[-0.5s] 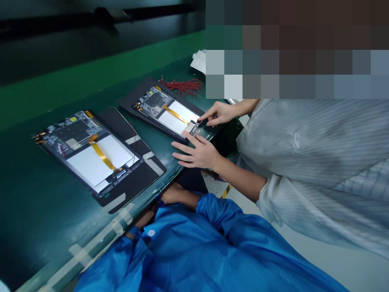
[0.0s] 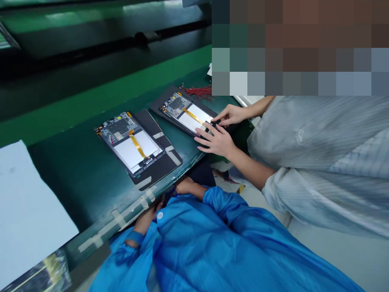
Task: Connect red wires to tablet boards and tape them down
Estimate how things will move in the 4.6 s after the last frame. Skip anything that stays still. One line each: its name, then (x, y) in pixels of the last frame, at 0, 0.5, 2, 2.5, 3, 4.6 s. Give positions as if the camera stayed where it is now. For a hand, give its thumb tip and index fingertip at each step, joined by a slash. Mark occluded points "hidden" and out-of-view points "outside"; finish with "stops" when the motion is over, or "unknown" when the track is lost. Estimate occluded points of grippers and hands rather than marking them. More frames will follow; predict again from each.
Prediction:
white backing sheet with gray tape strips: hidden hidden (220, 66) (180, 105) (89, 196) (81, 227)
right hand: (217, 126)/(201, 124) (215, 138)/(199, 140) (224, 72)/(223, 74) unknown

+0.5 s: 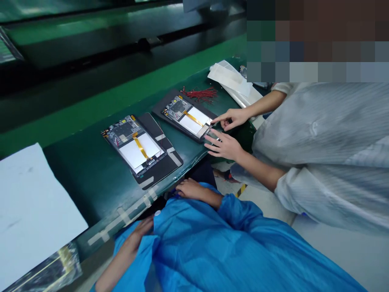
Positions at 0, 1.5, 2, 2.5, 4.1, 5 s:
white backing sheet with gray tape strips: hidden (220, 67) (180, 108) (97, 193) (91, 221) (85, 193)
left hand: (156, 239)/(162, 227) (152, 203)/(156, 200) (145, 189)/(148, 186) (91, 206)/(83, 186) (103, 219)/(95, 201) (94, 202)/(69, 186)
right hand: (215, 139)/(200, 140) (224, 74)/(222, 75) unknown

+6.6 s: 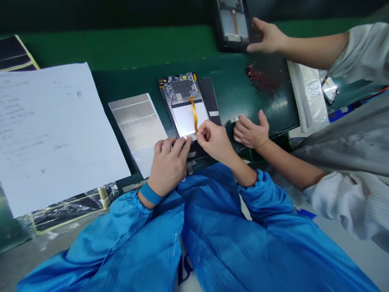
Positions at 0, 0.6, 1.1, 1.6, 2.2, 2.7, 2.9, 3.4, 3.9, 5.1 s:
open tablet on black pad with tape marks: (185, 109) (185, 109) (185, 109) (185, 109) (185, 109) (185, 109) (185, 109) (188, 114) (186, 116) (178, 1)
small gray tape strip: (193, 137) (192, 138) (191, 138) (192, 136) (198, 135) (202, 135) (202, 136) (201, 140) (201, 140) hidden
left hand: (184, 156)/(190, 138) (181, 155)/(189, 138) (182, 152)/(190, 139) (185, 150)/(196, 137) (191, 146)/(204, 135) (183, 146)/(199, 137) (187, 146)/(202, 138) (179, 153)/(176, 134) (175, 129)/(172, 125) (126, 145)/(129, 128)
right hand: (200, 135)/(201, 136) (199, 136)/(201, 137) (198, 137)/(201, 137) (199, 136)/(197, 131) (211, 132)/(210, 132) (215, 132)/(212, 133) (216, 132)/(214, 133) (215, 140)/(213, 131) (215, 138)/(209, 136) (206, 14)/(207, 7)

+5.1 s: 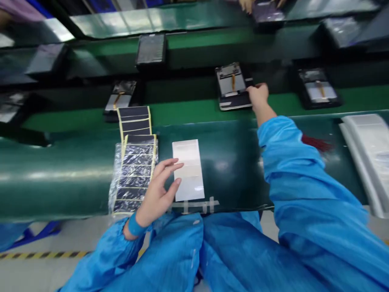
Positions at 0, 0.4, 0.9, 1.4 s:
open tablet on black pad with tape marks: (233, 85) (239, 90) stops
stack of black and yellow adhesive sheets in plastic: (136, 162) (140, 166) (127, 168) (207, 154)
left hand: (178, 179)/(182, 167) (127, 183)/(118, 177) (119, 190)/(119, 178) (209, 187)/(206, 164)
right hand: (252, 91)/(254, 87) (156, 173)/(154, 168) (138, 195)/(143, 174) (235, 179)/(231, 167)

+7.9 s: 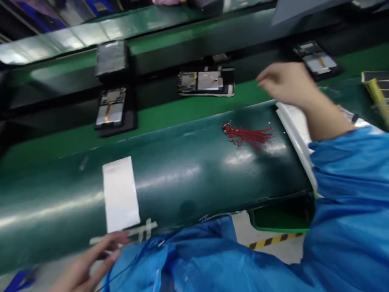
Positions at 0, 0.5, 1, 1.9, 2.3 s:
open tablet on plain black pad: (113, 109) (112, 111) (112, 117) (156, 176) (156, 176)
bundle of red wires: (247, 135) (247, 135) (247, 135) (239, 131) (212, 157)
right hand: (269, 82)/(263, 82) (131, 121)/(134, 122) (139, 118)/(145, 121) (247, 137)/(242, 127) (222, 160)/(214, 154)

